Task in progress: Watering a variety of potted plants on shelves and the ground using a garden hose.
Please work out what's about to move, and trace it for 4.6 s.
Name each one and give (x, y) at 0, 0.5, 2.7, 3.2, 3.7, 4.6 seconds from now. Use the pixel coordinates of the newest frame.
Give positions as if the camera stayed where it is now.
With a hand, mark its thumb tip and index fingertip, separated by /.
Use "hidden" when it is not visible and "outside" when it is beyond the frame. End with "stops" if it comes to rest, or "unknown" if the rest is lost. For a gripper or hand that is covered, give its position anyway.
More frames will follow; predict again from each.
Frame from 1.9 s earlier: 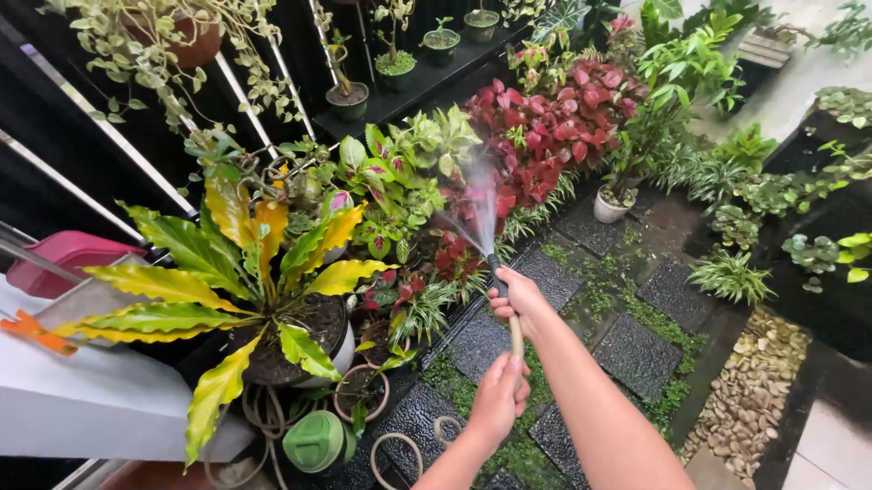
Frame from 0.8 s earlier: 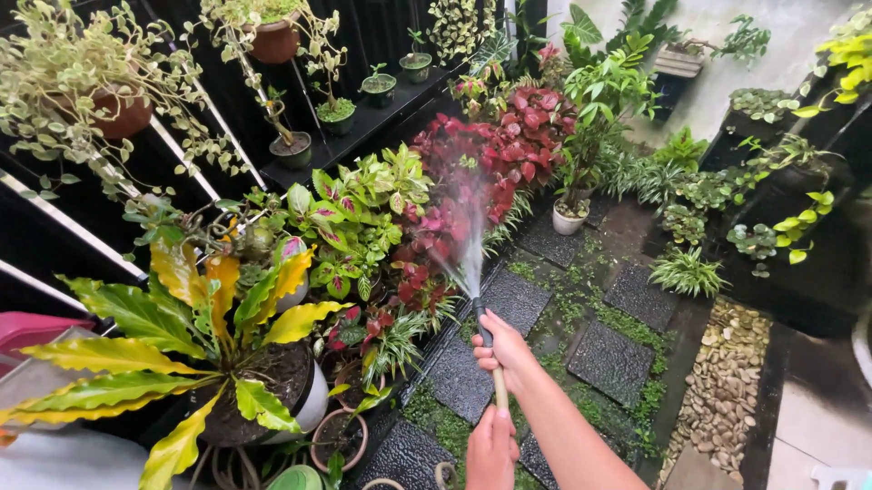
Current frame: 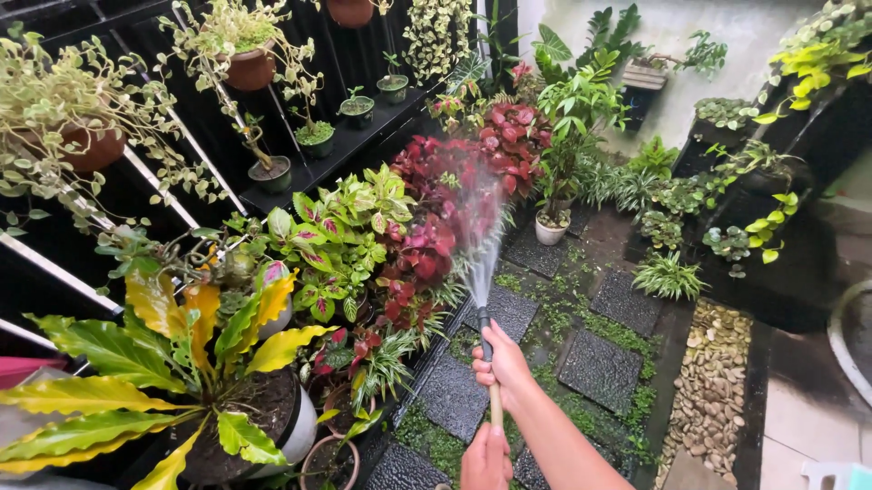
beige garden hose with black spray nozzle: (490, 367) (496, 362) (504, 366) (433, 399) (299, 458) outside
right hand: (483, 331)/(493, 319) (489, 325)/(498, 312) (500, 328)/(507, 313) (421, 364)/(433, 349) (268, 430)/(288, 409) outside

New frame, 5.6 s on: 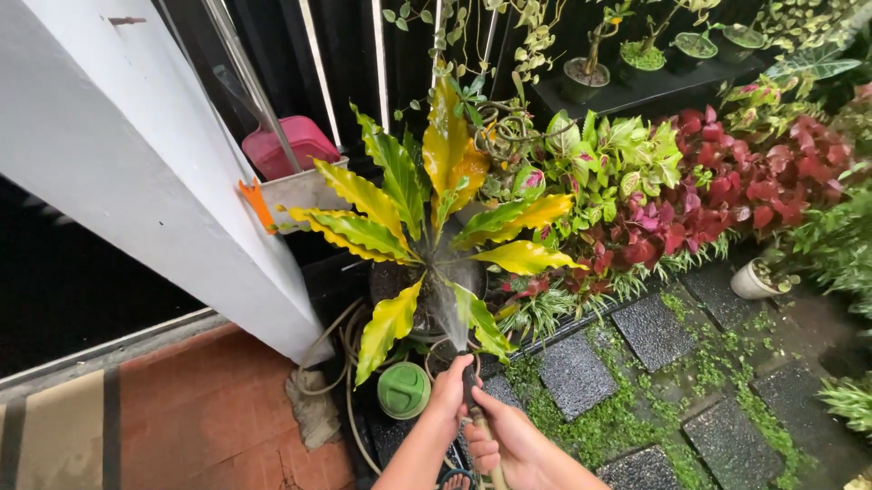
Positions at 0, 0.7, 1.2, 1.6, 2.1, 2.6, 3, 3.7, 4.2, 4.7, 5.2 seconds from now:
beige garden hose with black spray nozzle: (476, 408) (506, 384) (591, 367) (672, 353) (767, 370) (783, 377) (793, 360) (762, 346) (774, 351) (855, 381) outside
left hand: (470, 356)/(480, 384) (500, 334)/(500, 361) (585, 317)/(592, 344) (661, 302)/(667, 330) (744, 324)/(752, 357) (770, 335)/(787, 358) (779, 360)/(800, 387) (770, 397)/(773, 430) (785, 399)/(785, 435) (839, 428)/(827, 459) outside
right hand: (467, 390)/(463, 415) (503, 362)/(489, 383) (597, 348)/(587, 366) (683, 333)/(673, 350) (773, 348)/(758, 364) (790, 355)/(776, 370) (787, 342)/(773, 349) (751, 293)/(739, 306) (759, 303)/(745, 313) (864, 327)/(856, 336) outside

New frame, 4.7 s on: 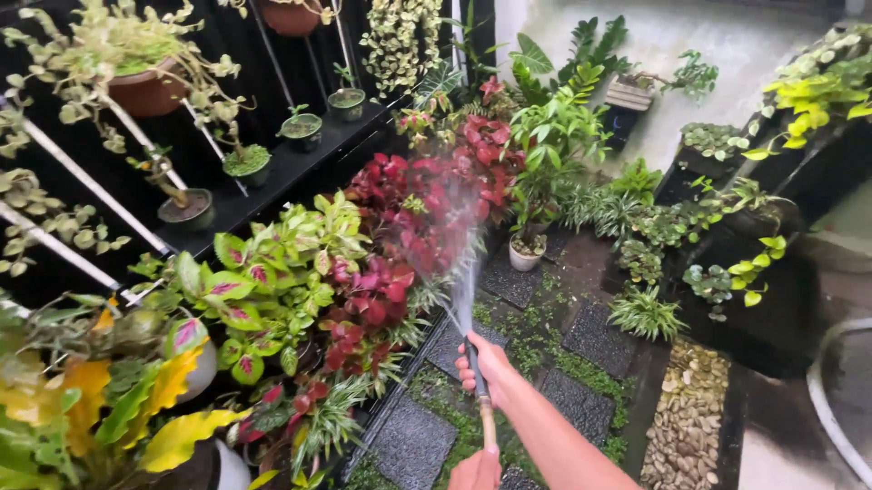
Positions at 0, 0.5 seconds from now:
beige garden hose with black spray nozzle: (482, 391) (565, 349)
left hand: (491, 445)/(497, 482) (582, 401)/(585, 432)
right hand: (468, 335)/(460, 351) (547, 301)/(545, 316)

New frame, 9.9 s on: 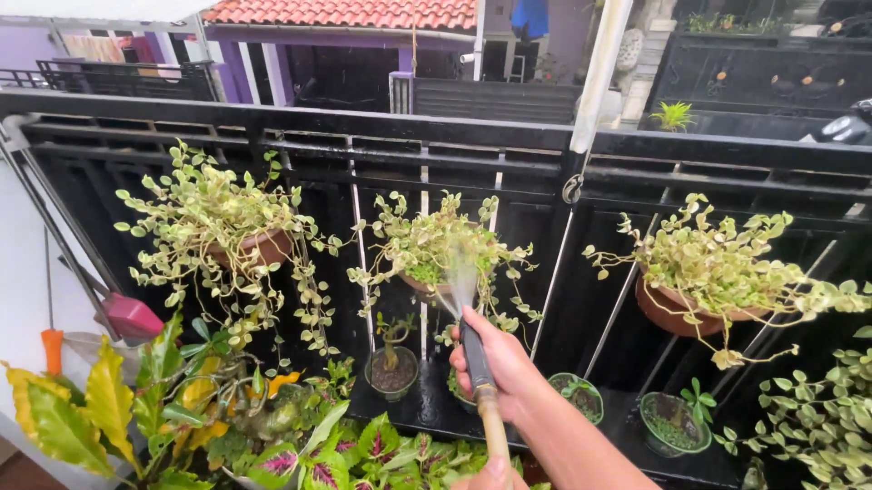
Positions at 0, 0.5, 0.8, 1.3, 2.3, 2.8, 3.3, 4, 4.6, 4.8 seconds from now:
beige garden hose with black spray nozzle: (482, 381) (477, 362) (479, 341) (498, 332) (525, 338) (542, 351) (550, 365) (572, 376) (624, 394) (702, 409)
right hand: (462, 307)/(453, 337) (456, 295)/(449, 321) (448, 284)/(443, 311) (455, 278)/(458, 305) (465, 292)/(483, 309) (475, 299)/(492, 322) (494, 333)/(507, 334) (516, 324)/(536, 352) (615, 366)/(608, 373) (682, 366)/(657, 372)

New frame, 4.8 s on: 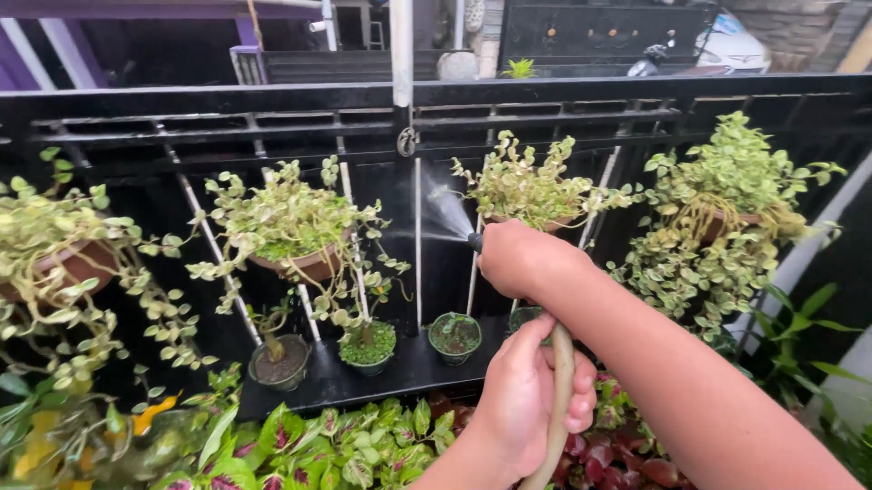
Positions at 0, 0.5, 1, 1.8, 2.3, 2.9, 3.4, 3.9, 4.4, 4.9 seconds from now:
beige garden hose with black spray nozzle: (529, 295) (611, 288) (629, 272) (625, 276) (633, 280) (659, 298) (680, 304) (763, 444) outside outside
left hand: (552, 312)/(570, 361) (633, 294)/(643, 333) (652, 270)/(661, 311) (647, 270)/(655, 314) (657, 275)/(666, 315) (681, 295)/(690, 337) (716, 310)/(723, 373) outside outside outside
right hand: (517, 269)/(504, 281) (607, 277)/(585, 270) (635, 260)/(616, 261) (625, 258)/(603, 252) (637, 257)/(602, 258) (602, 266)/(626, 285) (682, 279)/(616, 258) (739, 399)/(682, 365) outside outside

